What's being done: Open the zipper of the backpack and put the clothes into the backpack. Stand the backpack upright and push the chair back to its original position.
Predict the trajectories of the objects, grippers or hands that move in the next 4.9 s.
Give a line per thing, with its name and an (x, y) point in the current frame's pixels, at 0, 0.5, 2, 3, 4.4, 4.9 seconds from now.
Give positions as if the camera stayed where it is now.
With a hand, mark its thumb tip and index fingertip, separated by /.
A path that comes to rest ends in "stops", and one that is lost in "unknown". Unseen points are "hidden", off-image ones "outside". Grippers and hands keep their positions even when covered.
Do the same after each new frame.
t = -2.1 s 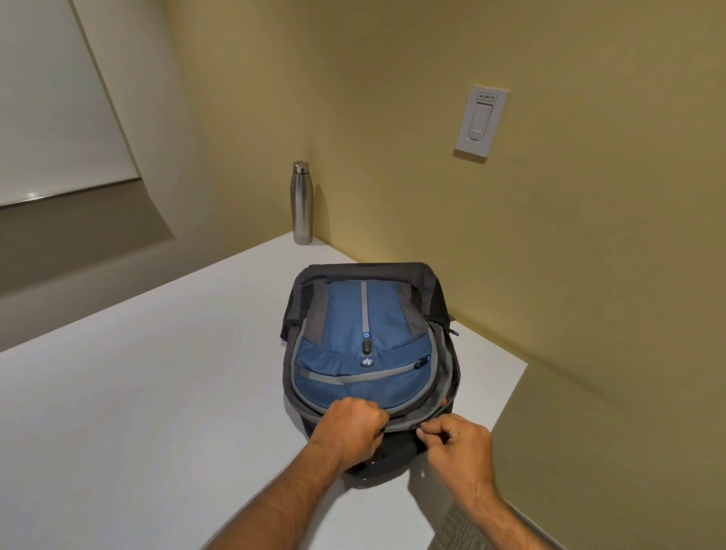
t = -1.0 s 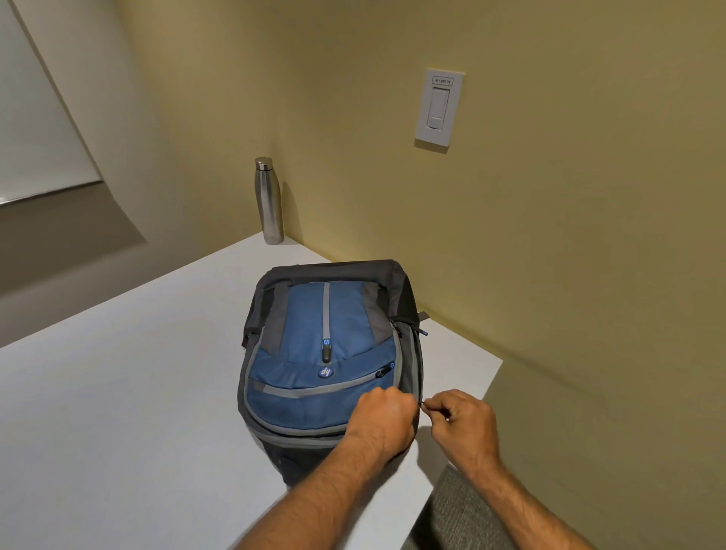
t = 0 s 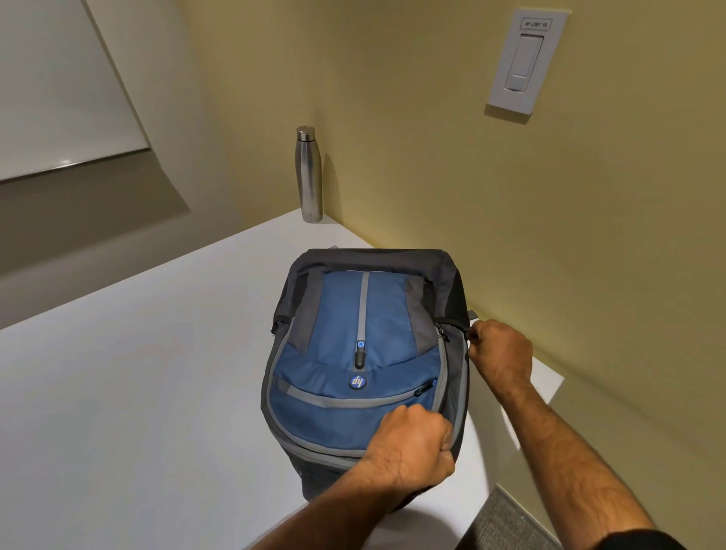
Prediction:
blue, grey and black backpack: (365, 363) (365, 365) (372, 351) (444, 299) (509, 289) (517, 301)
left hand: (436, 446)/(432, 450) (445, 446)/(441, 448) (286, 388)/(280, 350) (361, 193)/(373, 178) (467, 191)/(444, 162) (522, 321)/(484, 230)
right hand: (473, 340)/(475, 341) (470, 368)/(463, 358) (449, 381)/(433, 363) (542, 277)/(576, 239) (634, 252)/(699, 238) (657, 377)/outside

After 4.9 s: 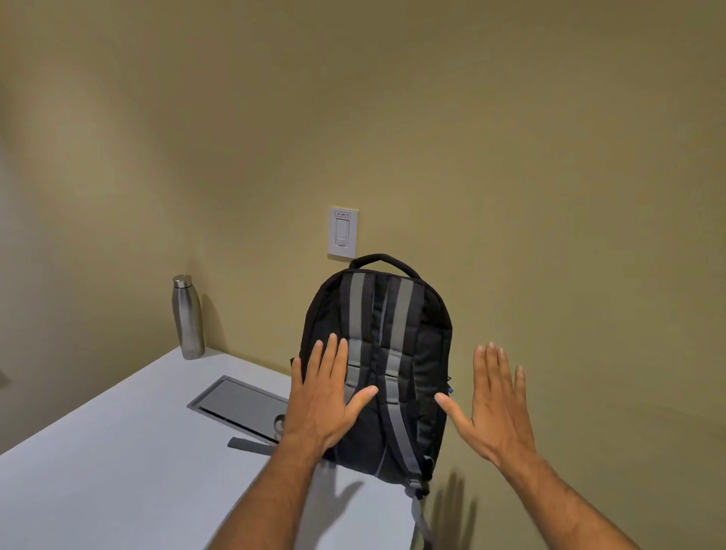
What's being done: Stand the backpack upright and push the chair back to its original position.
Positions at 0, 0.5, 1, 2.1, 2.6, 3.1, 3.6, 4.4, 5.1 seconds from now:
left hand: (373, 388)/(341, 339) (476, 524)/(422, 429) outside unknown
right hand: (445, 397)/(487, 351) outside/(632, 483) outside unknown

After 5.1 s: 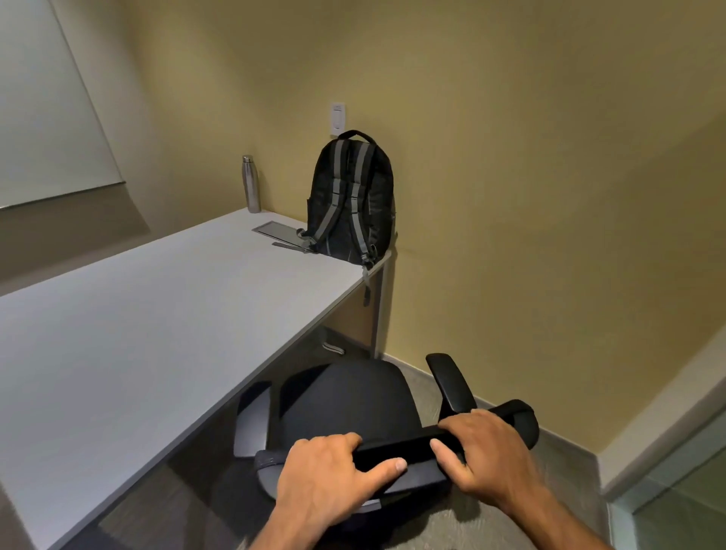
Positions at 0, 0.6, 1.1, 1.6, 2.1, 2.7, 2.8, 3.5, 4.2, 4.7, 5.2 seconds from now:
black office chair: (365, 437) (352, 410) (380, 392) (389, 378) (373, 371) (333, 365) (324, 364) (300, 364) (293, 357) stops
left hand: (406, 464)/(359, 451) (420, 408)/(370, 427) (450, 368)/(407, 397) (457, 352)/(408, 374) (426, 337)/(382, 364) (359, 324)/(322, 352) (350, 324)/(311, 350) (307, 323)/(273, 348) (291, 317)/(254, 342) (283, 319)/(247, 337) (284, 317)/(239, 325)
right hand: (432, 440)/(439, 438) (428, 385)/(427, 381) (447, 349)/(441, 348) (452, 330)/(443, 330) (422, 322)/(418, 323) (368, 305)/(357, 310) (359, 305)/(345, 307) (323, 303)/(319, 310) (306, 296)/(304, 305) (300, 300)/(297, 307) (300, 299)/(290, 300)

